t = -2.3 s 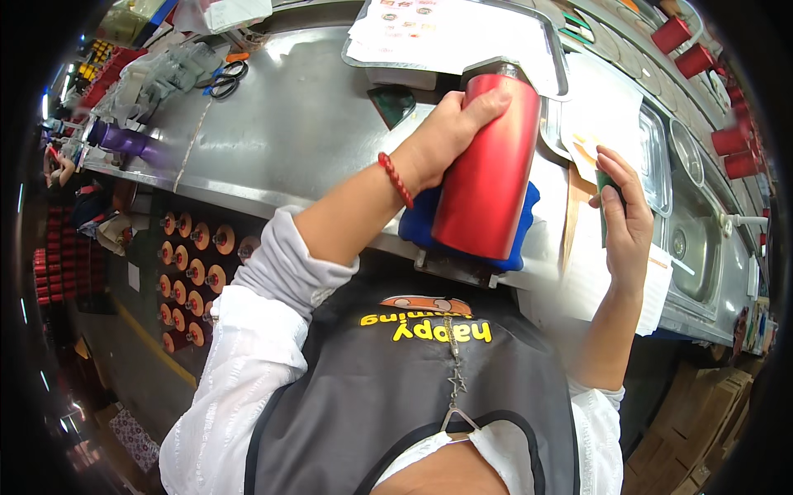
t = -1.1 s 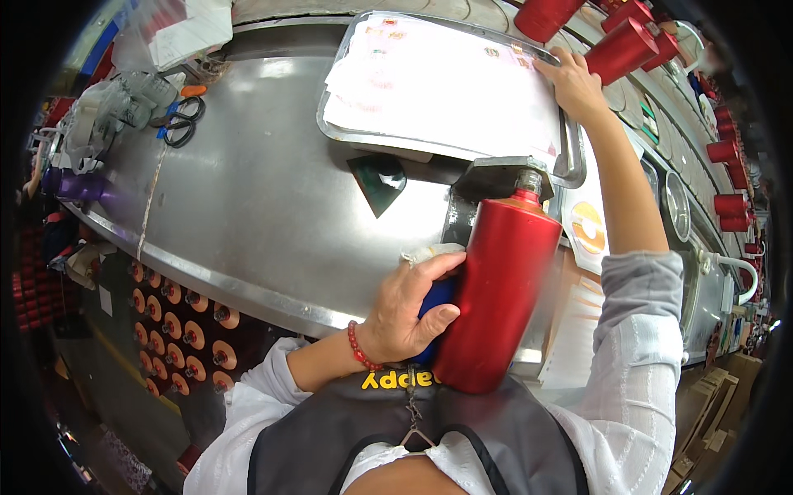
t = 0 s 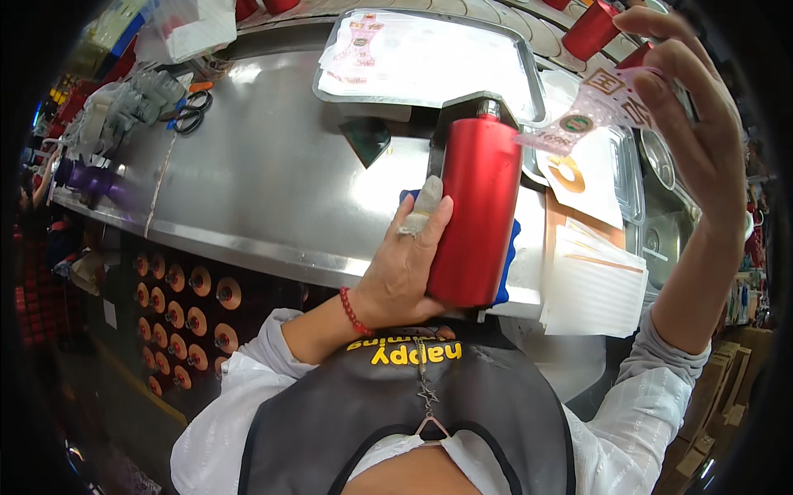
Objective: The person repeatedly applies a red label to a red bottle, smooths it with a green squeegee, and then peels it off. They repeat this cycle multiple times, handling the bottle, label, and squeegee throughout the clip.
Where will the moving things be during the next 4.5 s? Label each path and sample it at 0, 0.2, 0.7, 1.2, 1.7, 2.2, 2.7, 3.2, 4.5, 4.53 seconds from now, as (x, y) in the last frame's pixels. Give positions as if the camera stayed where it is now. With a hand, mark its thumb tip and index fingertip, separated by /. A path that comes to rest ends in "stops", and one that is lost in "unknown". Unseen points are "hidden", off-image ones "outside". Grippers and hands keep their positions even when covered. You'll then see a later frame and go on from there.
clear label with gold lettering: (592, 111) (597, 205) (478, 206) (476, 213) stops
left hand: (474, 300)/(450, 199) (458, 293)/(425, 201) (466, 266)/(430, 179) (481, 228)/(480, 153) (476, 240)/(458, 152) (463, 319)/(427, 196) (467, 268)/(475, 200) (481, 220)/(481, 147) (469, 268)/(479, 175) (469, 269)/(479, 176)
right hand: (634, 92)/(646, 95) (646, 197)/(649, 183) (495, 138)/(510, 134) (488, 187)/(498, 143) (474, 214)/(490, 153) (469, 246)/(483, 178) (470, 260)/(482, 194) (483, 205)/(499, 148) (476, 258)/(493, 176) (476, 259)/(493, 178)

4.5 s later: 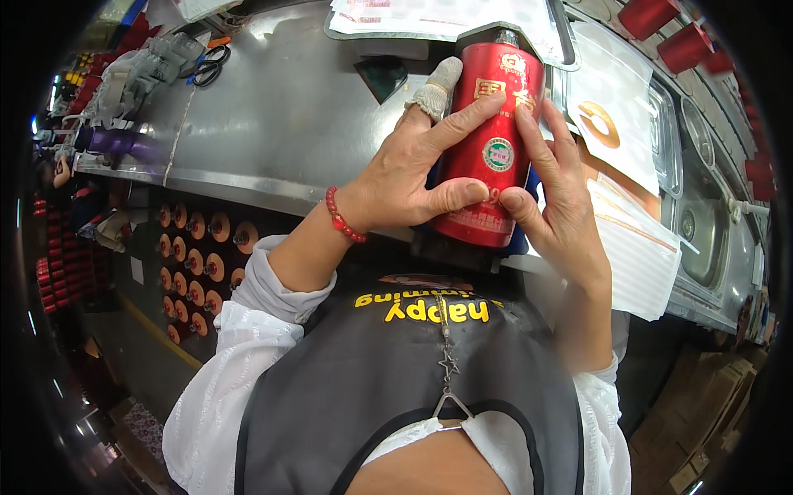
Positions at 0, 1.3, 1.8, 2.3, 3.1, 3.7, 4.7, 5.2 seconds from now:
green squeegee: hidden hidden hidden hidden (521, 54) hidden (570, 116) (522, 189)
green squeegee: (382, 78) (382, 78) (382, 78) (382, 78) (382, 78) (391, 89) (410, 80) (464, 173)
left hand: (487, 208)/(502, 104) (492, 88)/(468, 52) (469, 206)/(491, 103) (463, 225)/(488, 98) (435, 147)/(443, 81) (387, 106)/(397, 69) (421, 73)/(419, 58) (455, 150)/(445, 130)
right hand: (496, 198)/(520, 111) (500, 179)/(524, 105) (502, 213)/(534, 116) (496, 236)/(535, 116) (514, 89)/(533, 81) (480, 219)/(476, 198) (569, 97)/(571, 70) (538, 178)/(550, 143)

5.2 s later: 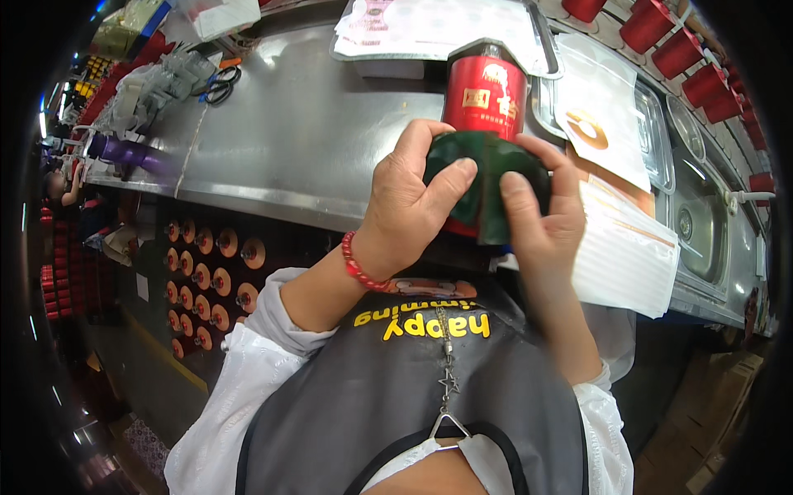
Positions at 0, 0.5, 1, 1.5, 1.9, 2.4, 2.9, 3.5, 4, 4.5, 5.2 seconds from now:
thin gold strip: hidden hidden hidden hidden hidden (617, 230) (601, 224) (473, 226) stops
green squeegee: (512, 188) (536, 220) (532, 177) (531, 140) (569, 166) (610, 199) (643, 231) hidden hidden hidden hidden
green squeegee: (456, 173) (400, 195) (421, 143) (444, 115) (380, 149) (385, 152) (378, 154) stops
left hand: (447, 154)/(439, 138) (412, 180)/(409, 161) (427, 130)/(423, 115) (438, 98)/(439, 90) (378, 140)/(374, 130) (387, 167)/(369, 138) (432, 220)/(426, 155) (444, 217)/(430, 220) (424, 199)/(429, 221) (427, 204)/(429, 220) (436, 215)/(425, 221)
right hand: (525, 175)/(535, 143) (536, 205)/(544, 180) (531, 160)/(540, 133) (531, 123)/(533, 106) (632, 218)/(627, 194) (621, 236)/(620, 222) (613, 243)/(616, 241) (498, 230)/(513, 231) (499, 221)/(511, 229) (492, 230)/(513, 233) (492, 228)/(511, 232)

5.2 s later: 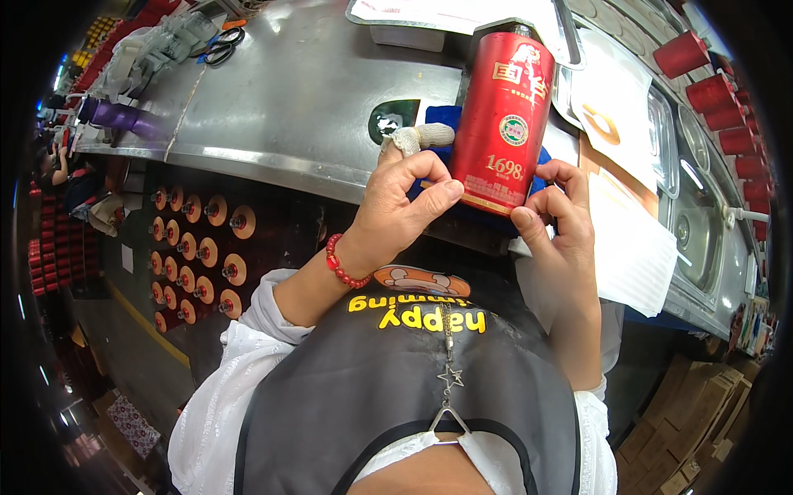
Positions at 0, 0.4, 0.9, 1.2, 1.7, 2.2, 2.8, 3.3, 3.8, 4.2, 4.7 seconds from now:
thin gold strip: (487, 204) (487, 205) (485, 204) (486, 204) (488, 204) (487, 203) (488, 200) (513, 214) (515, 215) (509, 212) (535, 222)
left hand: (454, 190)/(440, 196) (459, 193)/(441, 196) (457, 191)/(440, 197) (458, 191)/(440, 196) (458, 192)/(443, 192) (449, 189)/(443, 181) (436, 218)/(449, 181) (465, 227)/(497, 230) (462, 234)/(483, 239) (466, 210)/(482, 198) (494, 219)/(511, 213)
right hand: (512, 209)/(529, 216) (510, 210)/(528, 216) (509, 209)/(527, 215) (508, 210)/(527, 216) (512, 211)/(533, 220) (516, 210)/(538, 221) (521, 210)/(540, 221) (541, 202)/(528, 219) (541, 232)/(550, 236) stops

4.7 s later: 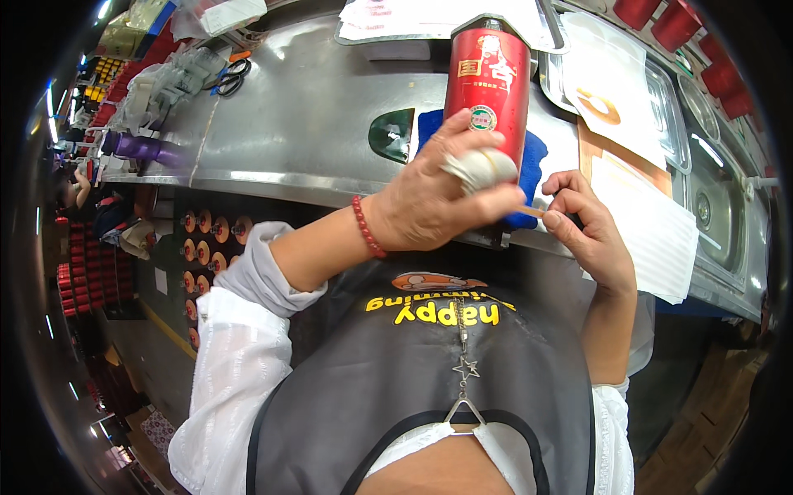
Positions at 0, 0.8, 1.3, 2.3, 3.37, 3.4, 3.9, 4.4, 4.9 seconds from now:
clear label with gold lettering: (483, 111) (454, 114) (454, 112) (450, 92) hidden hidden hidden hidden hidden
thin gold strip: (530, 212) (518, 207) (529, 208) (515, 205) (510, 203) (505, 203) (498, 200) stops
left hand: (489, 214)/(501, 204) (470, 226)/(491, 227) (485, 227)/(502, 228) (454, 215)/(476, 223) (460, 216)/(472, 225) (458, 215)/(468, 224) (449, 214)/(468, 223) (452, 221)/(468, 223) (488, 203)/(522, 185)
right hand: (543, 220)/(552, 225) (544, 214)/(558, 226) (545, 213)/(557, 225) (541, 214)/(552, 225) (532, 213)/(540, 224) (531, 212)/(539, 224) (527, 212)/(536, 222) (521, 211)/(533, 216) (528, 212)/(536, 210)

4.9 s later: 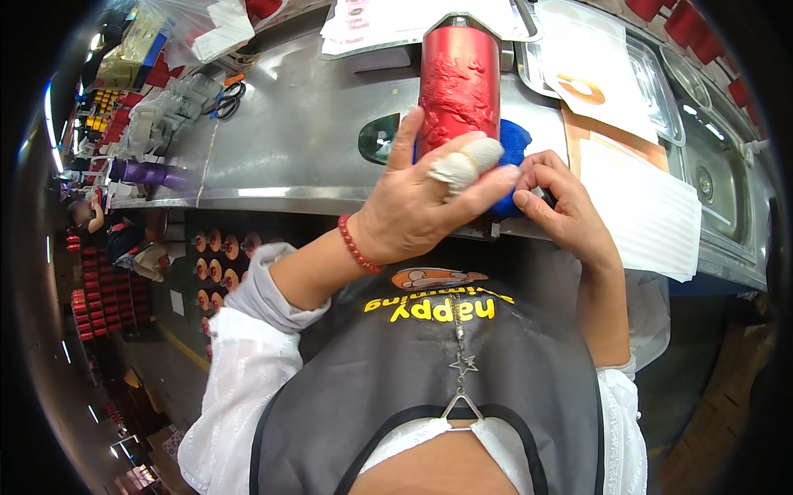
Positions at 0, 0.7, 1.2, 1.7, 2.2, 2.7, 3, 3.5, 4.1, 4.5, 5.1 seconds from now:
clear label with gold lettering: hidden hidden hidden hidden hidden hidden hidden hidden hidden (496, 78) (451, 119)
thin gold strip: (481, 192) (475, 193) (477, 193) (478, 193) (480, 193) (486, 195) (477, 193) (478, 194) (451, 189) (464, 194) (459, 197)
green squeegee: hidden hidden hidden hidden hidden hidden hidden hidden (496, 187) (506, 195) (520, 196)
left hand: (474, 194)/(502, 171) (461, 185)/(436, 119) (465, 183)/(437, 116) (465, 185)/(440, 116) (465, 184)/(438, 113) (449, 206)/(472, 208) (457, 173)/(453, 117) (443, 199)/(458, 189) (455, 191)/(440, 128) (476, 203)/(452, 124) (451, 17)/(475, 41)
right hand: (516, 200)/(524, 198) (492, 206)/(508, 193) unknown

